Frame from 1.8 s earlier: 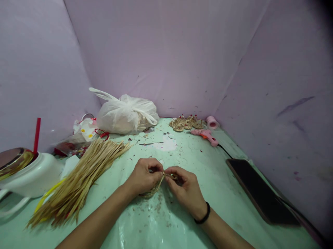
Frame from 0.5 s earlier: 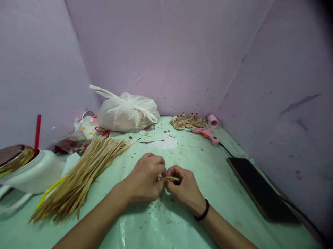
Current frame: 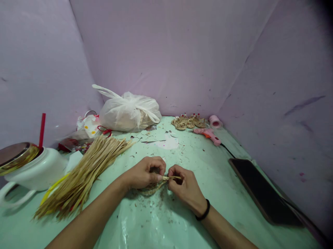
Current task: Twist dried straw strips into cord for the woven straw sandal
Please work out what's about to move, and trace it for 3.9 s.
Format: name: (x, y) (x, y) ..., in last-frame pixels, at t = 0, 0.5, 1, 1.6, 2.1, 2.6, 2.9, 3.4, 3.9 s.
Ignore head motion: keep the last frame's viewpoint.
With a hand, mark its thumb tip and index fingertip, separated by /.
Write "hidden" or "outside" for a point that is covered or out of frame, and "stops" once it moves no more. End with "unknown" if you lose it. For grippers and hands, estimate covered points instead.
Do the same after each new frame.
coiled braided straw cord: (152, 188) (154, 187) (149, 183) (166, 173) (170, 182) (170, 189) (163, 186) (171, 166) (169, 168)
left hand: (164, 180)/(161, 179) (166, 184)/(166, 175) (162, 161)/(166, 157) (162, 184)/(164, 186) (159, 185)/(162, 188) (156, 188)/(162, 190) (160, 188)/(163, 189) (166, 175)/(169, 170) (167, 172)/(168, 175)
right hand: (172, 182)/(170, 181) (171, 181)/(170, 179) (172, 182)/(171, 181) (167, 180)/(168, 164) (179, 181)/(179, 187) (203, 163)/(201, 165) (167, 187)/(166, 190) (181, 166)/(177, 168) (171, 172)/(165, 171)

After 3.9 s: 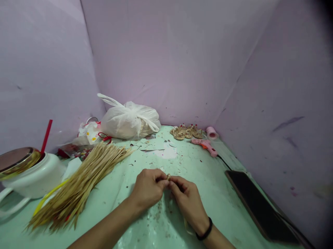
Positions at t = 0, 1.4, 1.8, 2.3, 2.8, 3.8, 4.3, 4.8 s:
coiled braided straw cord: (168, 178) (161, 178) (158, 168) (169, 176) (166, 144) (160, 143) stops
left hand: (166, 182)/(166, 186) (156, 170)/(162, 167) (168, 183)/(169, 185) (167, 177)/(170, 180) (164, 143)/(163, 146) (162, 137)/(161, 139) (160, 139)/(159, 140) (158, 139)/(158, 139)
right hand: (170, 182)/(164, 182) (174, 180)/(177, 186) (172, 181)/(173, 182) (170, 177)/(174, 175) (166, 143)/(168, 143) (165, 138)/(162, 140) (170, 141)/(168, 143) (168, 138)/(170, 140)

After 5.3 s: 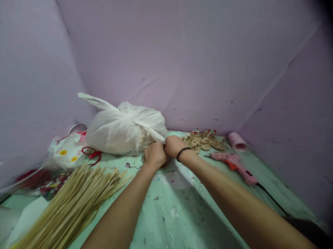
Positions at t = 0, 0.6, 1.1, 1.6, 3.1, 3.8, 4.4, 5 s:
coiled braided straw cord: (162, 164) (167, 155) (171, 153) (151, 156) (168, 158) (149, 153) (164, 159) (172, 157)
left hand: (165, 153)/(163, 152) (166, 152)/(165, 151) (167, 151)/(168, 154) (174, 156)/(174, 161) (171, 159)/(172, 162) (172, 159)/(169, 162) (163, 156)/(163, 157) (169, 157)/(169, 159)
right hand: (166, 150)/(168, 152) (176, 153)/(178, 155) (177, 157)/(176, 159) (176, 165)/(177, 162) (176, 158)/(174, 157) (173, 155)/(178, 157) stops

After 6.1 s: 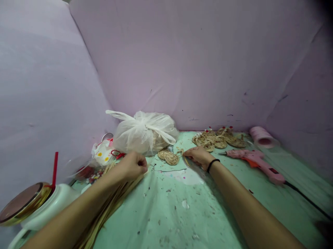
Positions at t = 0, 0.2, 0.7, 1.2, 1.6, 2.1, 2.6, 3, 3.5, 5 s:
coiled braided straw cord: (169, 157) (170, 157) (179, 154) (181, 154) (175, 161) (176, 161) (182, 155) (176, 161) (176, 162) (178, 156)
dried straw strip: (130, 190) (140, 182) (160, 175) (165, 179) (180, 184) (185, 185) (204, 177) (195, 171) (198, 177) (192, 175)
left hand: (145, 171)/(144, 173) (161, 161)/(159, 161) (180, 155)/(178, 155) (180, 156)/(178, 155) (185, 155)/(182, 155) (182, 156)/(183, 159) (183, 154)/(186, 154) (182, 155)/(181, 156) (183, 156)/(180, 155) (181, 158)/(179, 157)

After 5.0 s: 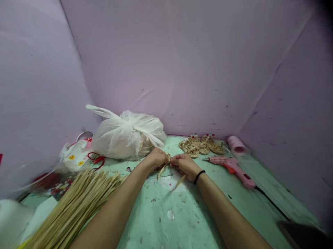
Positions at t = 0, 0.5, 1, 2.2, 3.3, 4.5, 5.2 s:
coiled braided straw cord: (166, 161) (164, 163) (158, 163) (163, 164) (166, 164) (168, 161) (167, 160)
dried straw strip: (178, 183) (175, 177) (171, 176) (177, 183) (177, 182) (178, 174) (178, 189)
dried straw strip: hidden hidden hidden (152, 167) hidden (198, 191) (192, 186)
left hand: (168, 164)/(167, 162) (166, 163)/(165, 163) (148, 159)/(148, 158) (162, 160)/(161, 162) unknown

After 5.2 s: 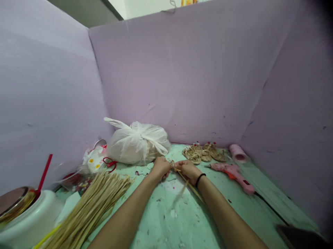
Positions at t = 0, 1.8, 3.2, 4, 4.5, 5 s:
coiled braided straw cord: (171, 165) (168, 161) (171, 163) (165, 160) (167, 162) (167, 162)
dried straw strip: (181, 192) (189, 203) (200, 207) (202, 217) (206, 215) (197, 199)
dried straw strip: (194, 190) hidden (168, 206) (151, 217) (160, 204) (160, 204)
left hand: (173, 167)/(172, 169) (173, 171)/(169, 168) (171, 173)/(170, 175) (176, 179)/(175, 176) (175, 172)/(172, 174) (176, 172)/(170, 172)
right hand: (173, 166)/(176, 170) (179, 174)/(177, 176) (174, 173)/(174, 175) (176, 173)/(177, 172) (174, 174)/(174, 175) (176, 177)/(176, 180)

